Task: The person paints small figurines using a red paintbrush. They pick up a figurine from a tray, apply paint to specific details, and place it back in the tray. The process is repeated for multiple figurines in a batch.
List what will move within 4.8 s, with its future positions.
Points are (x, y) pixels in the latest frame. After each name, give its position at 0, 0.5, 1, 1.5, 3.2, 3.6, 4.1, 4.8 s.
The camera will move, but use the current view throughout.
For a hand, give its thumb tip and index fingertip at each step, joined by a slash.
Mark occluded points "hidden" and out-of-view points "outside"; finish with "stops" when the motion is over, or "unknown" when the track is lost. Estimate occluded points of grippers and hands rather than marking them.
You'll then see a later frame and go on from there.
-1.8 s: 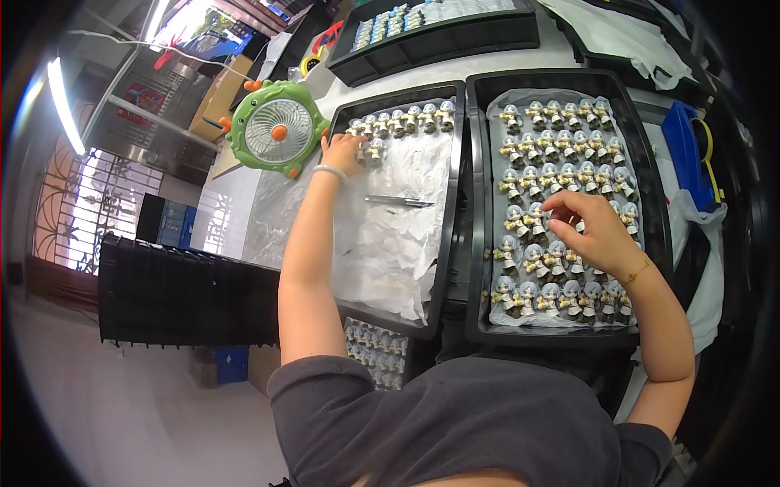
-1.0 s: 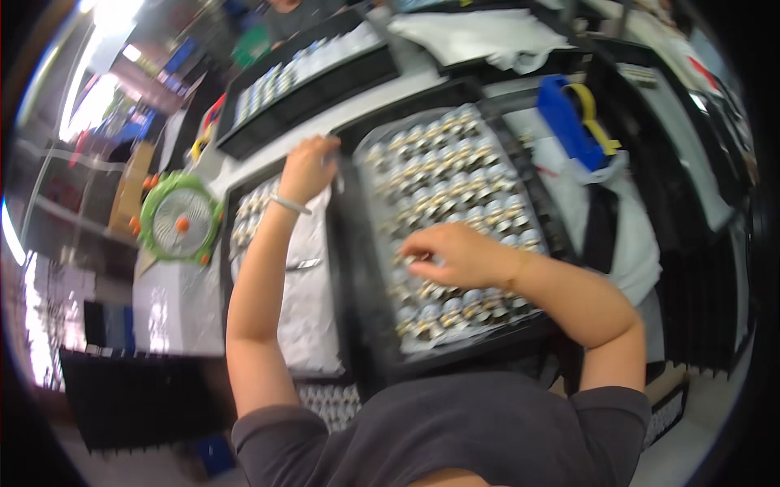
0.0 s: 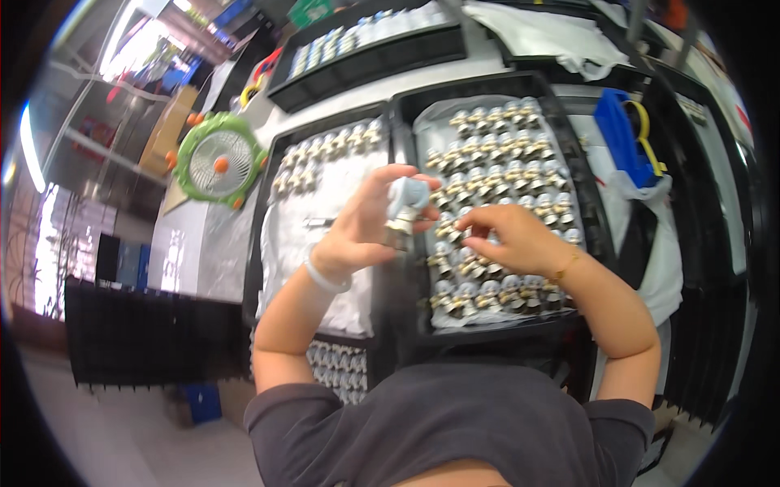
small blue-haired figurine in white and gold dress: (406, 209) (418, 244) (427, 250) (432, 260) (426, 266) (431, 277) (431, 277) (422, 265)
slim black craft knife with metal tip: (323, 223) (323, 223) (323, 223) (323, 223) (505, 261) (482, 280) (476, 283) (457, 221)
left hand: (394, 258)/(409, 164) (417, 270)/(420, 206) (423, 274)/(416, 219) (428, 287)/(427, 225) (435, 293)/(412, 234) (437, 305)/(410, 242) (438, 301)/(407, 237) (431, 284)/(405, 231)

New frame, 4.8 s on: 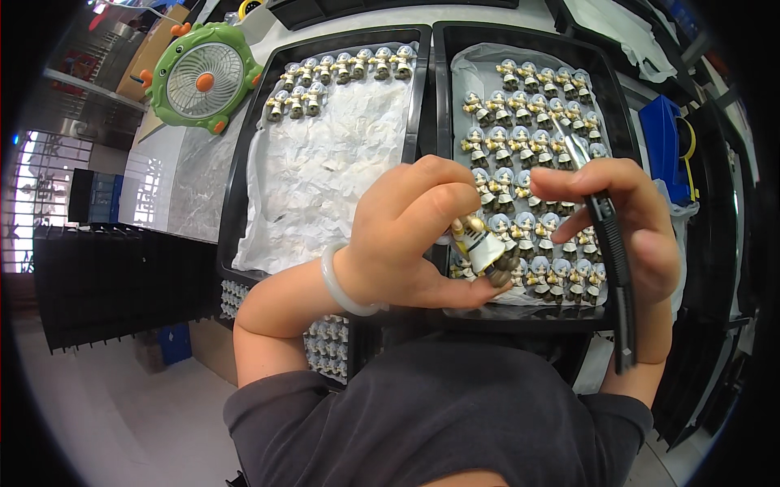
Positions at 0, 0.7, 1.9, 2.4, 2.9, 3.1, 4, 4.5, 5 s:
small blue-haired figurine in white and gold dress: (479, 243) (480, 242) (474, 235) (476, 246) (479, 242) (481, 243) (447, 245) (453, 244) (475, 268)
slim black craft knife with metal tip: (606, 231) (519, 230) (515, 230) (530, 226) (520, 229) (520, 229) (525, 233) (502, 233) (538, 247)
left hand: (485, 270)/(480, 200) (485, 258)/(477, 211) (485, 255)/(477, 207) (489, 275)/(478, 222) (487, 268)/(476, 218) (485, 268)/(477, 218) (469, 270)/(459, 228) (482, 264)/(466, 226) (481, 335)/(488, 241)
right hand: (624, 222)/(575, 182) (528, 240)/(512, 203) (531, 236)/(519, 197) (532, 238)/(530, 207) (529, 239)/(526, 206) (528, 240)/(526, 212) (489, 251)/(516, 244) (490, 249)/(506, 241) (510, 261)/(555, 239)

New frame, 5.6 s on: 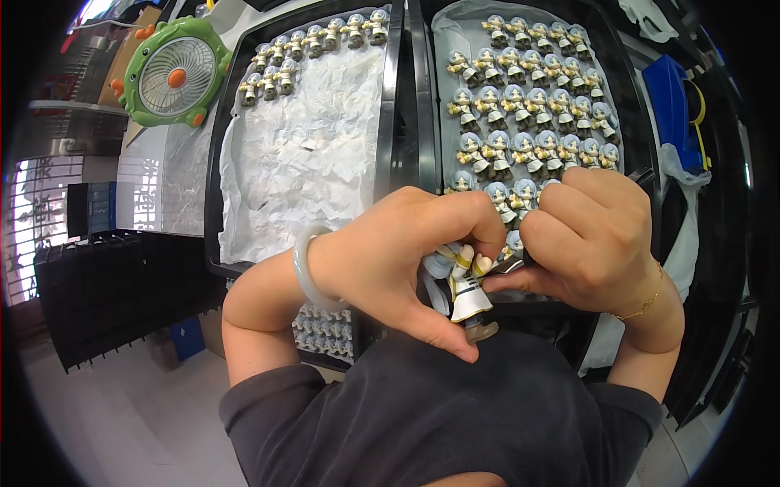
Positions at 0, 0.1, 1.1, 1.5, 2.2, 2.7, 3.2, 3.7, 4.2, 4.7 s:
small blue-haired figurine in white and gold dress: (462, 284) (464, 282) (470, 285) (456, 281) (456, 277) (453, 277) (470, 196) (455, 179) (473, 175) (469, 188)
slim black craft knife with metal tip: (561, 230) (561, 229) (571, 229) (573, 217) (560, 216) (567, 213) (572, 170) (511, 197) (555, 167) (521, 201)
left hand: (463, 358)/(489, 256) (466, 355)/(491, 255) (470, 352)/(488, 259) (463, 352)/(479, 250) (466, 346)/(477, 243) (460, 351)/(475, 244) (472, 218)/(482, 175) (479, 208)/(486, 144) (483, 226)/(475, 102) (463, 227)/(465, 112)
right hand: (496, 280)/(565, 248) (496, 278)/(562, 249) (504, 276)/(561, 251) (515, 276)/(554, 219) (508, 272)/(534, 213) (516, 267)/(534, 203) (564, 179)/(561, 151) (520, 208)/(515, 186) (558, 177)/(550, 155) (541, 210)/(530, 186)

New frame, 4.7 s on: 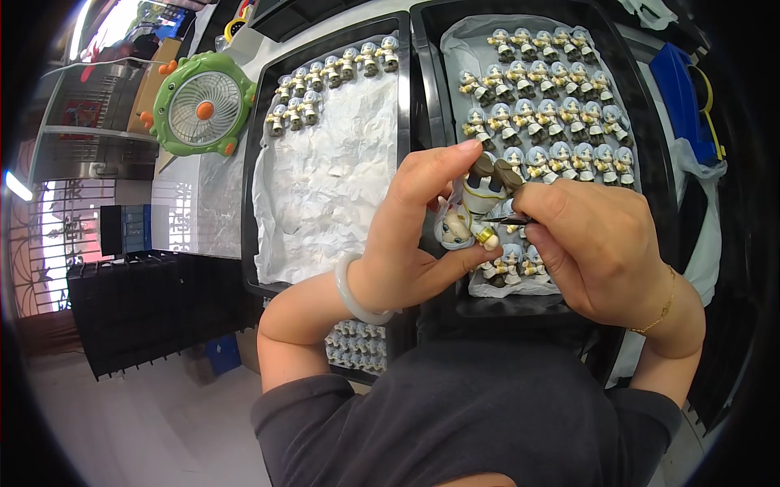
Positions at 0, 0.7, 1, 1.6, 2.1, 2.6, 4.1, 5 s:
small blue-haired figurine in white and gold dress: (474, 211) (476, 214) (472, 225) (461, 225) (459, 222) (455, 216) (460, 214) (474, 240)
slim black craft knife with metal tip: (522, 219) (515, 221) (512, 225) (501, 228) (499, 230) (497, 228) (504, 226) hidden
left hand: (476, 246)/(460, 143) (480, 250)/(468, 147) (488, 252)/(493, 164) (482, 239)/(475, 168) (486, 246)/(481, 175) (483, 237)/(464, 161) (475, 231)/(470, 157) (489, 263)/(509, 198)
right hand: (544, 226)/(529, 204) (538, 235)/(524, 217) (532, 241)/(518, 224) (531, 237)/(517, 213) (533, 238)/(511, 207) (529, 232)/(506, 194) (536, 229)/(516, 194) (498, 270)/(523, 228)

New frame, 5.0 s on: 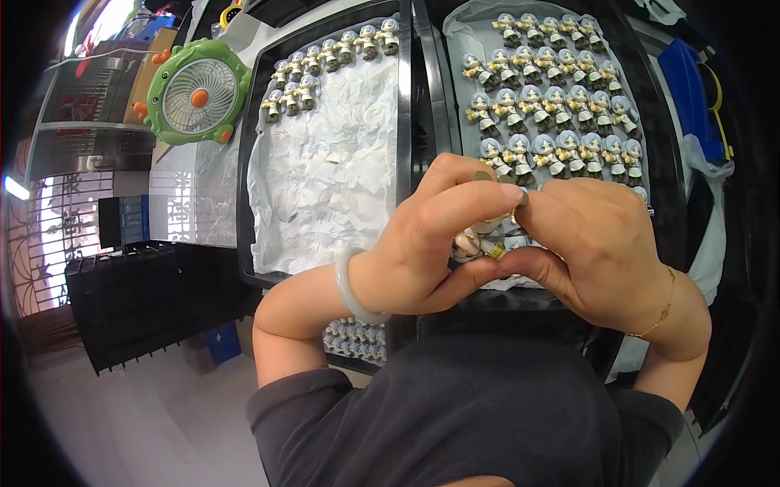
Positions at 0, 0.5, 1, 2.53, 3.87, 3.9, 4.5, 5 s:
slim black craft knife with metal tip: hidden hidden hidden hidden (532, 240) (532, 240) (535, 226) (530, 220)
left hand: (494, 258)/(520, 190) (499, 257)/(526, 191) (499, 254)/(527, 194) (494, 241)/(510, 188) (491, 277)/(496, 208) (492, 278)/(497, 211) (500, 268)/(483, 196) (509, 265)/(486, 197)
right hand: (504, 266)/(531, 221) (512, 263)/(547, 231) (513, 263)/(539, 229) (518, 250)/(546, 233) (520, 265)/(550, 237) (518, 268)/(551, 237) (548, 233)/(550, 215) (552, 230)/(546, 214)

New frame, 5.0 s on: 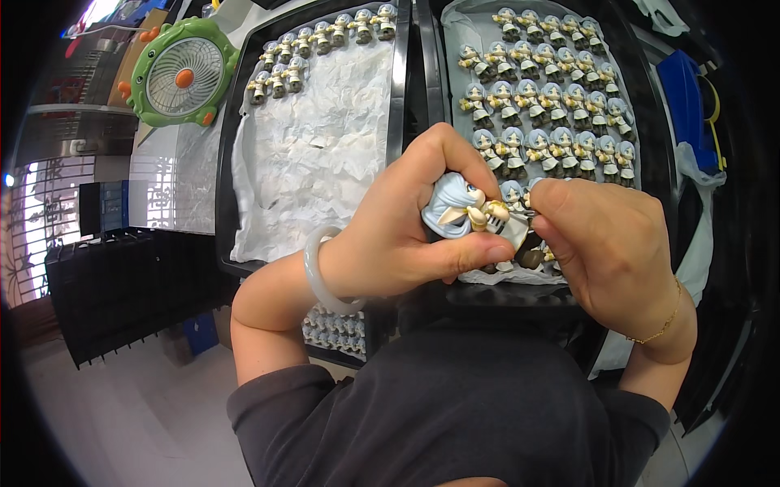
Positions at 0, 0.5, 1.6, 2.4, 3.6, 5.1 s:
slim black craft knife with metal tip: (529, 214) (527, 213) (527, 209) (530, 211) (544, 209) (530, 204)
left hand: (510, 260)/(487, 187) (508, 264)/(491, 194) (503, 259)/(486, 189) (497, 257)/(485, 186) (502, 261)/(491, 189) (492, 233)/(485, 182)
right hand: (551, 226)/(547, 209) (535, 219)/(553, 228) (538, 215)/(548, 212) (536, 218)/(548, 212) (545, 219)/(554, 186) (538, 213)/(538, 170)

